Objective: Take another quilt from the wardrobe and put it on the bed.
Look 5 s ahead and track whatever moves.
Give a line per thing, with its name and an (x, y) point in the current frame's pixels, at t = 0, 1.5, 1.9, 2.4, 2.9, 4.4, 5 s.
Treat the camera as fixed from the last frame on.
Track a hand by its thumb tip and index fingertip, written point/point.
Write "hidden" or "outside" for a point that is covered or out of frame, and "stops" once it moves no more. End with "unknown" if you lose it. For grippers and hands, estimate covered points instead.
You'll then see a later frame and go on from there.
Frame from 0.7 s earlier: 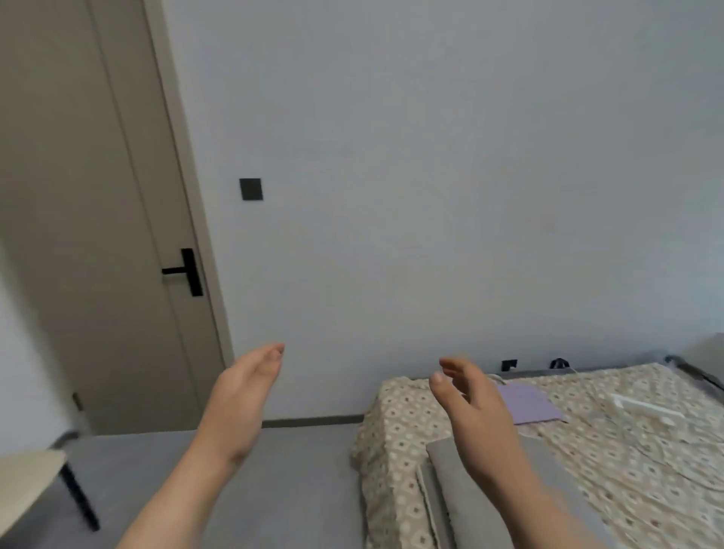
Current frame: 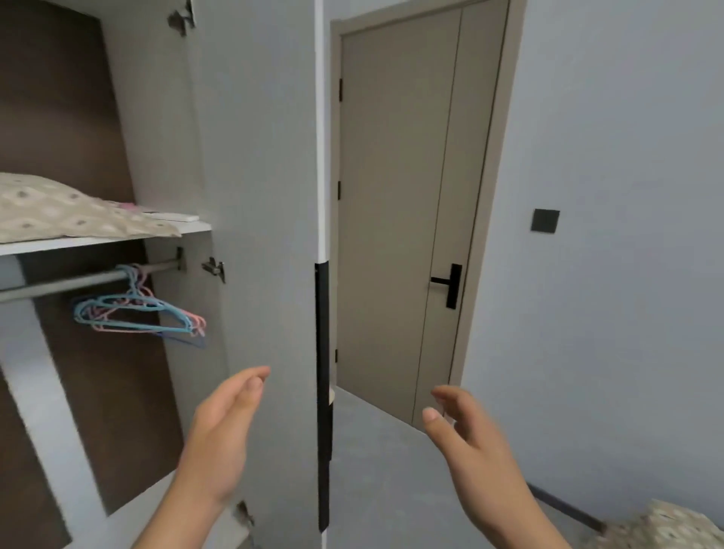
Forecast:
beige diamond-patterned quilt: (57, 213) (57, 213) outside outside outside (80, 468) outside
left hand: (256, 382)/(274, 373) outside outside outside outside outside (376, 438)/(350, 451)
right hand: (422, 408)/(426, 382) (11, 158)/(38, 178) outside/(0, 178) outside/(1, 197) outside (213, 368)/(248, 360) outside

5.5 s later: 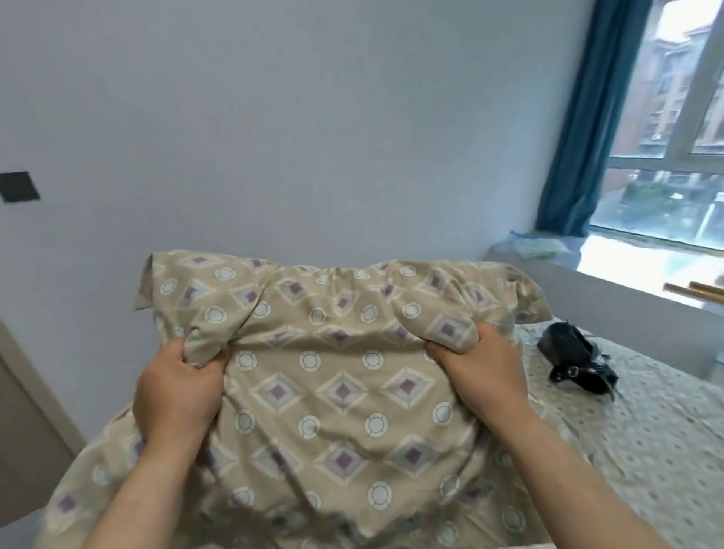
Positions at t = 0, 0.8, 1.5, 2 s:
beige diamond-patterned quilt: (334, 408) (573, 500) outside outside
left hand: (221, 343)/(209, 360) (510, 388)/(498, 393) (494, 519)/(481, 519) (502, 507)/(473, 478)
right hand: (426, 340)/(449, 331) (719, 513)/outside outside outside

